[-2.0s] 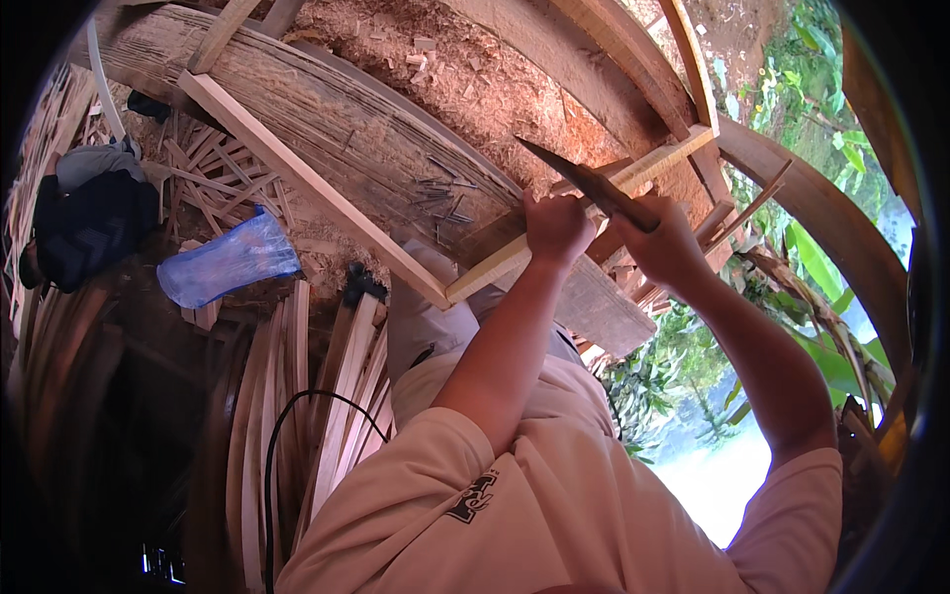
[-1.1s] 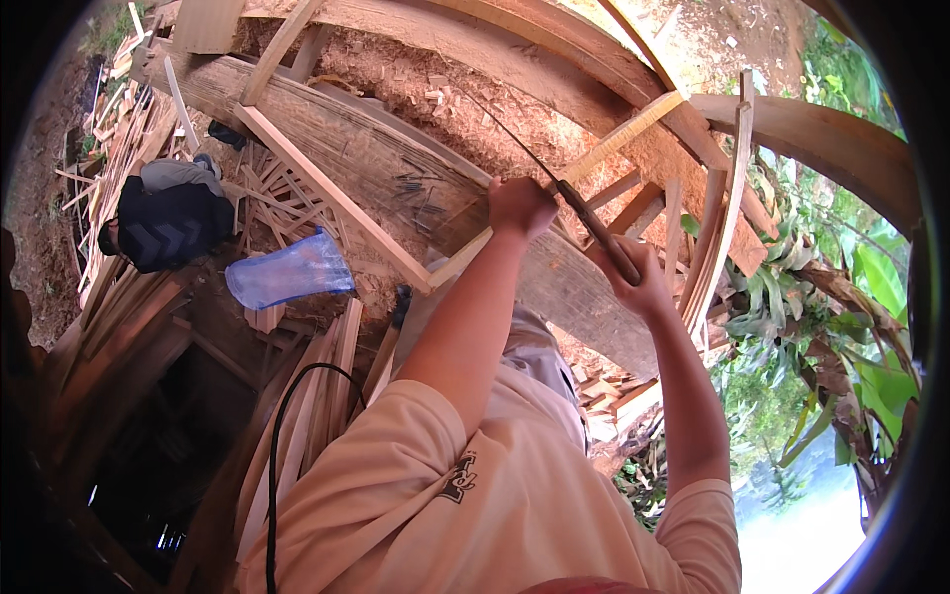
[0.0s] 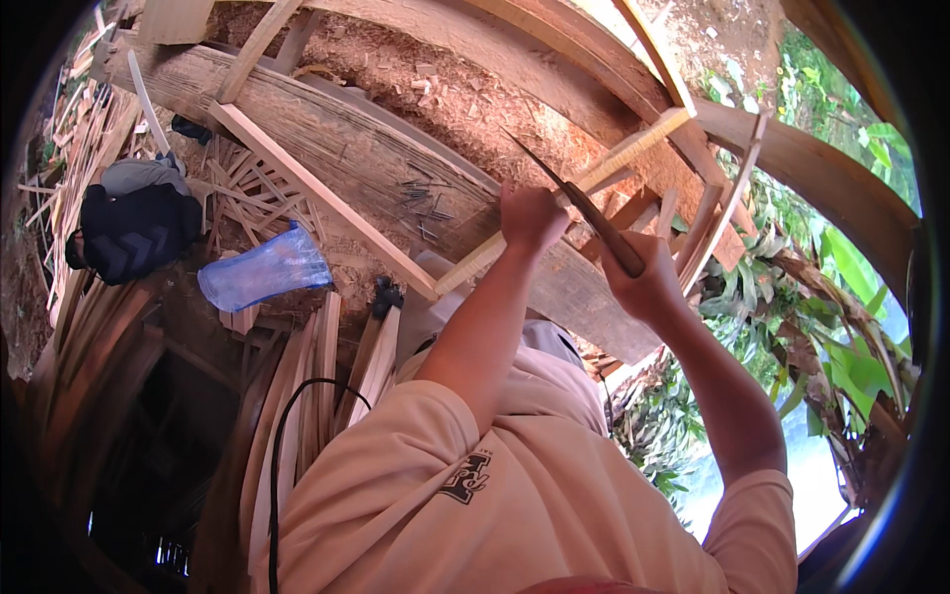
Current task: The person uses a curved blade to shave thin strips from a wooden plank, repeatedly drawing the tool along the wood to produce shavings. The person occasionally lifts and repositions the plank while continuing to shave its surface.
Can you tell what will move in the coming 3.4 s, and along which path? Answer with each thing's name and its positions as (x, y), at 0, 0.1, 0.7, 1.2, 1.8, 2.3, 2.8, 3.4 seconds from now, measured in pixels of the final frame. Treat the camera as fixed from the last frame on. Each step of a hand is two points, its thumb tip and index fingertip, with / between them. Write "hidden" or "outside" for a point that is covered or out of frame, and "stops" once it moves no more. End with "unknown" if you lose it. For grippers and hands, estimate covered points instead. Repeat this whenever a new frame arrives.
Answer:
hand saw with wooden handle: (573, 195) (566, 182) (569, 214) (574, 217) (651, 312) (632, 264) (631, 242) (633, 250)
rectangular wooden frame: (567, 196) (564, 197) (552, 191) (544, 185) (555, 186) stops
left hand: (550, 210)/(545, 217) (552, 207)/(546, 213) (538, 203)/(531, 206) (537, 200)/(527, 202) (537, 202)/(529, 204) (544, 212)/(539, 215) (544, 210)/(537, 216) (541, 205)/(535, 208)
right hand: (612, 254)/(621, 268) (598, 227)/(608, 240) (594, 281)/(604, 284) (599, 283)/(605, 284) (675, 406)/(684, 414) (670, 353)/(679, 370) (664, 324)/(671, 342) (673, 320)/(679, 331)

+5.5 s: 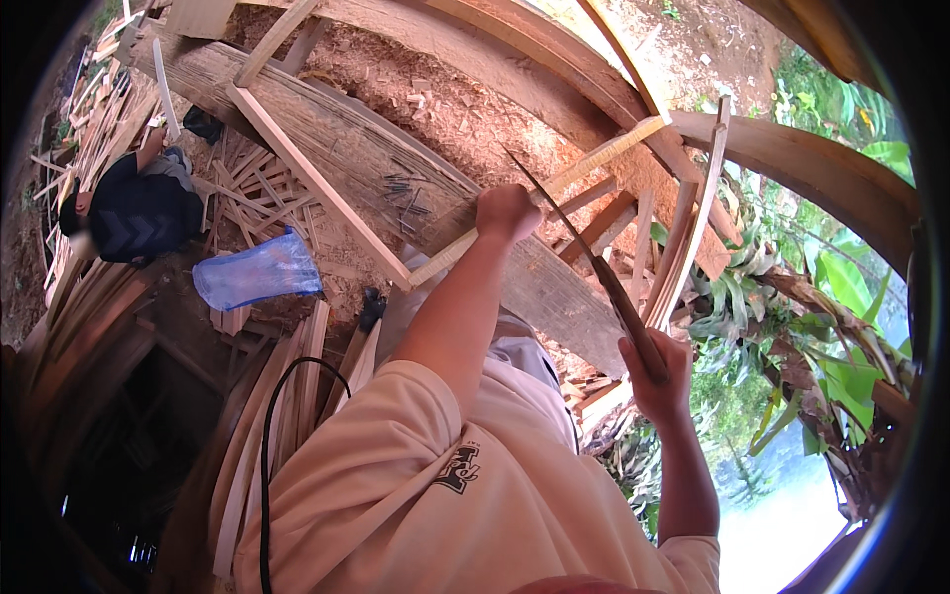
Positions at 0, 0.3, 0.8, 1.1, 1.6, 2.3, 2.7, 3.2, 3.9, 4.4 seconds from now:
hand saw with wooden handle: (592, 258) (591, 240) (554, 186) (594, 248) (601, 254) (544, 190) (561, 222) (617, 288) (550, 207) (556, 203)
right hand: (620, 344)/(635, 356) (610, 300)/(625, 316) (589, 239)/(601, 252) (633, 325)/(640, 333) (647, 337)/(653, 353) (572, 239)/(578, 249) (584, 280)/(593, 285) (654, 380)/(664, 394) (589, 280)/(599, 298) (590, 262)/(599, 276)

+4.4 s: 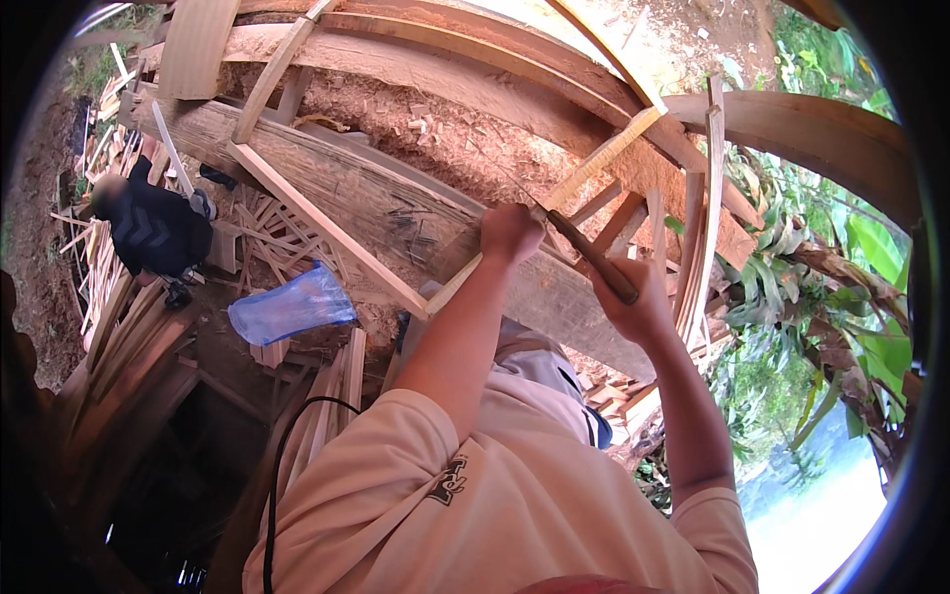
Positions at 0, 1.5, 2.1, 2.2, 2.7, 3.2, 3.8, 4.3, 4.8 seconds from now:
hand saw with wooden handle: (558, 220) (585, 259) (612, 282) (617, 291) (594, 290) (618, 298) (608, 371) (411, 366) (136, 480)
rectangular wooden frame: (543, 208) (548, 216) (545, 212) (541, 208) (521, 200) (520, 200) (489, 181) (260, 32) (106, 41)
left hand: (529, 226)/(525, 230) (534, 234)/(536, 243) (532, 224)/(529, 230) (529, 220)/(523, 227) (518, 213)/(508, 216) (520, 220)/(501, 210) (499, 213)/(468, 201) (266, 84)/(234, 65) (110, 88)/(101, 75)
right hand: (598, 277)/(610, 290) (631, 349)/(642, 367) (658, 360)/(667, 373) (658, 360)/(665, 371) (626, 376)/(634, 381) (637, 356)/(646, 366) (656, 465)/(659, 460) (545, 490)/(553, 489) (420, 576)/(452, 584)

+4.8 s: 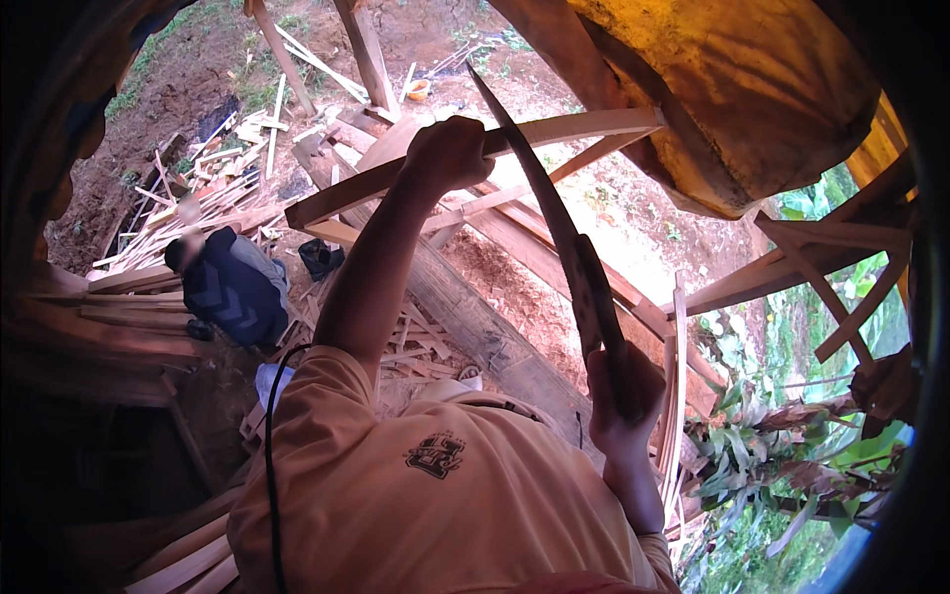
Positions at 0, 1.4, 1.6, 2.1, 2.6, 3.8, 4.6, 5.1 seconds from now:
hand saw with wooden handle: (566, 238) (603, 257) (628, 347) (644, 330) (540, 130) (526, 137) (590, 189) (487, 74)
rectangular wooden frame: (496, 141) (506, 158) (501, 147) (500, 165) (509, 150) (499, 144) (479, 127) (491, 130)
left hand: (487, 161)/(473, 147) (495, 181)/(484, 167) (490, 173)/(473, 157) (489, 185)/(474, 173) (495, 175)/(481, 158) (479, 156)/(474, 153) (458, 145)/(446, 139) (474, 144)/(468, 141)
right hand: (591, 354)/(599, 373) (672, 390)/(677, 400) (730, 471)/(714, 480) (721, 474)/(711, 478) (580, 201)/(573, 220) (555, 198)/(555, 216) (621, 312)/(618, 299) (512, 109)/(508, 122)

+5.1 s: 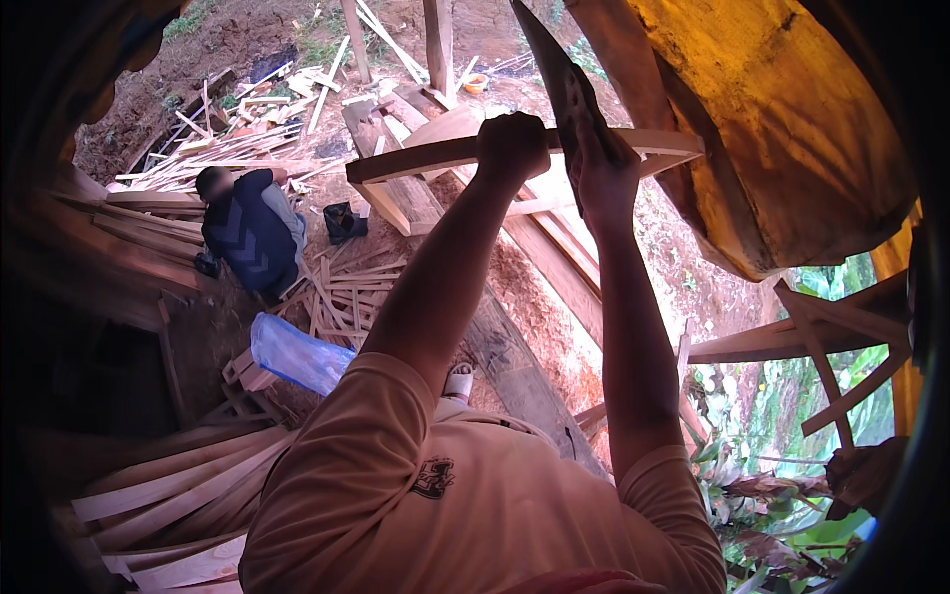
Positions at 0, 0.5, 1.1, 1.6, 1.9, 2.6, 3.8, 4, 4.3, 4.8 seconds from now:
hand saw with wooden handle: (564, 86) (572, 112) (602, 322) (628, 123) (574, 63) (586, 99) (628, 202) (579, 98) (533, 41) (533, 40)
rectangular wooden frame: (551, 140) (555, 142) (551, 119) (549, 117) (553, 117) (565, 126) (512, 66) (514, 70) (524, 70) (527, 73)
left hand: (531, 149)/(526, 145) (533, 151)/(531, 145) (528, 129)/(517, 117) (523, 126)/(519, 120) (528, 127)/(525, 121) (542, 134)/(536, 127) (502, 85)/(491, 68) (497, 80)/(487, 72) (501, 81)/(498, 75) (503, 84)/(502, 78)
right hand: (580, 126)/(573, 136) (589, 173)/(583, 185) (603, 460)/(602, 463) (626, 202)/(613, 214) (584, 119)/(573, 123) (585, 172)/(576, 181) (634, 328)/(629, 351) (601, 170)/(599, 187) (548, 71)/(542, 82) (545, 78)/(540, 94)

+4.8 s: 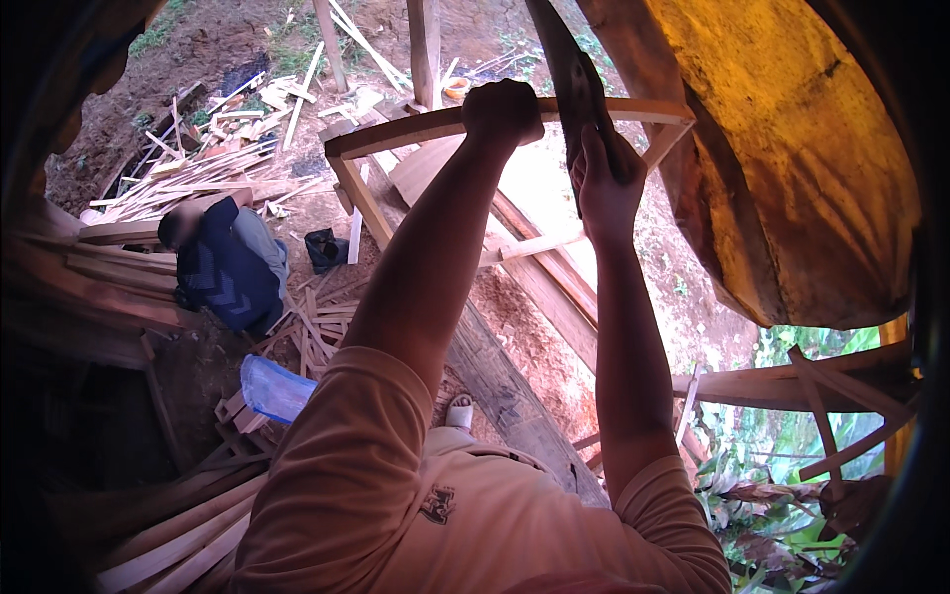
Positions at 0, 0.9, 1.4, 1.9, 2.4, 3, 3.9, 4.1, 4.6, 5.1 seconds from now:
hand saw with wooden handle: (570, 77) (587, 217) (605, 424) (659, 256) (677, 284) (607, 145) (653, 276) (621, 145) (641, 324) (644, 242)
rectangular wooden frame: (548, 108) (533, 97) (525, 94) (547, 108) (546, 107) (570, 136) (536, 114) (582, 146) (537, 104) (559, 131)
left hand: (520, 122)/(516, 112) (511, 113)/(505, 101) (502, 108)/(490, 97) (520, 121)/(509, 111) (522, 122)/(513, 111) (541, 144)/(537, 136) (518, 126)/(507, 117) (552, 154)/(545, 143) (515, 118)/(502, 105) (538, 142)/(525, 131)
right hand: (584, 131)/(575, 148) (590, 318)/(589, 322) (607, 514)/(609, 527) (700, 360)/(683, 399) (732, 407)/(711, 424) (622, 204)/(610, 221) (682, 375)/(665, 404) (629, 195)/(620, 224) (654, 443)/(639, 450) (664, 321)/(652, 354)

